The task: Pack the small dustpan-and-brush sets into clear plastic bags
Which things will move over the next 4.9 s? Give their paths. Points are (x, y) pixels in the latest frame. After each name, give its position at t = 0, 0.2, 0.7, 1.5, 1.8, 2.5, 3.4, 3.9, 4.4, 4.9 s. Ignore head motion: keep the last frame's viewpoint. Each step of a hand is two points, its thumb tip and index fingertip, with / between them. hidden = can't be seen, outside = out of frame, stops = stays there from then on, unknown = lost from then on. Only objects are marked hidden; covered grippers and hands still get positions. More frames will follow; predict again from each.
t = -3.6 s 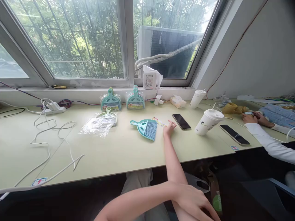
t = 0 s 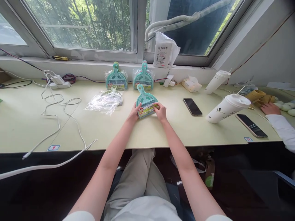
teal dustpan-and-brush set: (146, 102) (147, 103) (146, 101) (149, 98) (150, 100) (150, 101) (148, 107) (148, 109) (147, 109) (150, 107)
colorful label card: (148, 110) (149, 111) (147, 108) (152, 105) (153, 105) (154, 106) (152, 110) stops
clear plastic bag: (102, 103) (102, 103) (102, 103) (102, 103) (102, 103) (126, 99) (132, 97) (125, 95) (135, 98) (144, 96)
left hand: (142, 103)/(142, 101) (145, 107)/(142, 100) (143, 106)/(139, 99) (145, 104)/(143, 99) (126, 102)/(118, 95) (129, 107)/(132, 100) (133, 106)/(134, 105) (125, 102)/(126, 101) (133, 102)/(135, 101) (143, 103)/(143, 102)
right hand: (153, 106)/(153, 104) (155, 106)/(153, 104) (156, 104)/(159, 100) (153, 104)/(155, 104) (155, 104)/(156, 104) (155, 104)/(157, 104) (153, 108)/(154, 108) (154, 110)/(155, 108) (153, 111)/(155, 109) (155, 108)/(156, 107)

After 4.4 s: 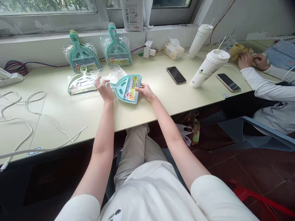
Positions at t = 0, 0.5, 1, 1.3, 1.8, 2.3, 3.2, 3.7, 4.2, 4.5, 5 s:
teal dustpan-and-brush set: (127, 88) (130, 85) (129, 81) (132, 77) (130, 79) (131, 83) (132, 77) (131, 80) (132, 79) stops
colorful label card: (133, 89) (134, 88) (134, 84) (137, 81) (136, 84) (137, 85) (138, 81) (137, 84) stops
clear plastic bag: (111, 79) (120, 73) (115, 70) (118, 69) (120, 73) (120, 77) (122, 68) (124, 76) (126, 75) (131, 77) (131, 77)
left hand: (109, 83)/(110, 81) (121, 82)/(120, 80) (117, 80)/(117, 76) (124, 83)/(123, 78) (125, 85)/(131, 86) (124, 84)/(128, 82) (121, 80)/(125, 77) (128, 84)/(128, 81) (131, 88)/(127, 81) stops
right hand: (134, 88)/(135, 86) (135, 85)/(137, 84) (135, 84)/(137, 83) (137, 83)/(139, 81) (136, 84)/(138, 82) (138, 85)/(140, 83) (139, 82)/(141, 80) (137, 84)/(139, 83) (139, 81)/(140, 82) (144, 80)/(145, 81) (144, 80)/(145, 80)

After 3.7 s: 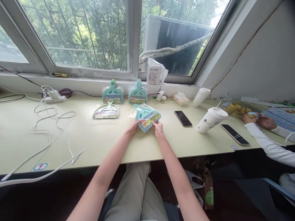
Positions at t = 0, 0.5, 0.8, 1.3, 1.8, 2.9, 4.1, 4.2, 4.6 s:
teal dustpan-and-brush set: (147, 117) (148, 116) (149, 117) (150, 116) (149, 113) (140, 113) (147, 110) (146, 110) (141, 108)
colorful label card: (151, 120) (151, 121) (150, 122) (151, 122) (151, 118) (142, 117) (146, 117) (146, 116) (141, 113)
clear plastic bag: (143, 114) (145, 113) (149, 115) (149, 115) (149, 114) (140, 115) (147, 110) (146, 110) (141, 108)
left hand: (144, 119)/(144, 117) (146, 123)/(143, 116) (146, 125)/(145, 117) (146, 125)/(146, 117) (146, 123)/(147, 117) (134, 118)/(136, 115) (137, 117)/(138, 115) (135, 117)/(132, 112) (131, 114)/(133, 111)
right hand: (151, 121)/(153, 119) (153, 118)/(154, 119) (158, 118)/(158, 119) (158, 118)/(158, 118) (154, 119)/(155, 118) (151, 116)/(150, 117) (155, 117)/(156, 112) (153, 117)/(156, 112) (150, 113)/(150, 109)

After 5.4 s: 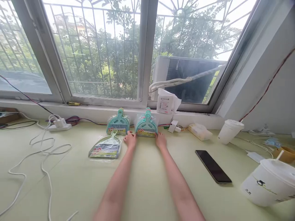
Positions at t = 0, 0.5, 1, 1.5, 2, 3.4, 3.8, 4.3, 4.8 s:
green dustpan: (106, 147) (106, 147) (106, 147) (113, 171) (145, 186) (150, 159) (156, 161) (156, 168) (157, 162)
green brush with gray bristles: (106, 147) (106, 147) (106, 147) (113, 171) (145, 185) (151, 159) (156, 160) (157, 167) (157, 161)
colorful label card: (104, 153) (104, 153) (104, 153) (112, 183) (146, 204) (156, 170) (163, 171) (164, 177) (164, 173)
clear plastic bag: (106, 149) (106, 149) (106, 149) (112, 175) (145, 194) (151, 167) (152, 165) (132, 146) (92, 154)
left hand: (135, 134)/(132, 132) (135, 133)/(132, 130) (125, 156)/(125, 146) (127, 208)/(126, 188) (127, 175)/(127, 175) (141, 171)/(138, 160) (142, 168)/(144, 163) (113, 155)/(121, 150) (142, 168)/(147, 165)
right hand: (156, 134)/(156, 132) (157, 132)/(161, 129) (157, 157)/(161, 146) (157, 171)/(156, 164) (157, 174)/(158, 177) (165, 166)/(165, 164) (164, 167)/(166, 163) (165, 171)/(169, 165) (164, 166)/(168, 163)

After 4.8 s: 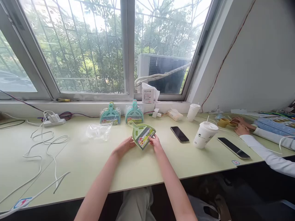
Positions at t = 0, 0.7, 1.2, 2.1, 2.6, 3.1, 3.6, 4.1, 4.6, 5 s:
green dustpan: (142, 134) (135, 143) (137, 148) (124, 144) (125, 145) (125, 145) (125, 145) (126, 145) (142, 142) (148, 145)
green brush with gray bristles: (143, 134) (136, 144) (138, 147) (150, 133) (172, 121) (157, 148) (157, 148) (161, 146) (158, 147) (148, 146)
colorful label card: (147, 138) (164, 135) stops
left hand: (132, 138)/(136, 137) (129, 137)/(131, 139) (134, 138)/(139, 138) (117, 138)/(119, 136) (116, 136)/(115, 133) (112, 136)/(114, 134) (111, 133)/(113, 135) (116, 139)/(116, 136) (134, 143)/(134, 139) (133, 143)/(137, 136)
right hand: (147, 137)/(150, 135) (154, 132)/(149, 134) (143, 136)/(142, 142) (153, 131)/(153, 127) (164, 125)/(165, 121) (156, 138)/(156, 138) (160, 136)/(158, 135) (157, 142)/(158, 139) (153, 142)/(153, 138) (144, 143)/(145, 139)

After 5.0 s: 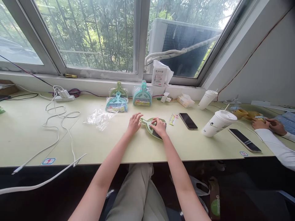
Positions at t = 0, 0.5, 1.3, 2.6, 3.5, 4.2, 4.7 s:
green dustpan: (155, 127) (154, 128) (143, 120) (140, 118) (140, 115) (139, 113) (142, 115)
green brush with gray bristles: (155, 128) (154, 128) (143, 121) (141, 120) (141, 116) (140, 113) (142, 115)
colorful label card: (173, 119) (173, 119) (173, 119) (151, 132) (144, 120) (142, 117) (146, 119)
left hand: (140, 124)/(144, 117) (139, 124)/(144, 124) (138, 119)/(136, 118) (136, 118)/(136, 116) (139, 120)/(137, 114) (139, 117)/(136, 114) (142, 121)/(139, 117)
right hand: (151, 125)/(152, 121) (149, 125)/(150, 124) (159, 111)/(157, 111) (160, 127)/(159, 127) (153, 115)/(158, 112) (144, 117)/(144, 116) (147, 118)/(148, 117)

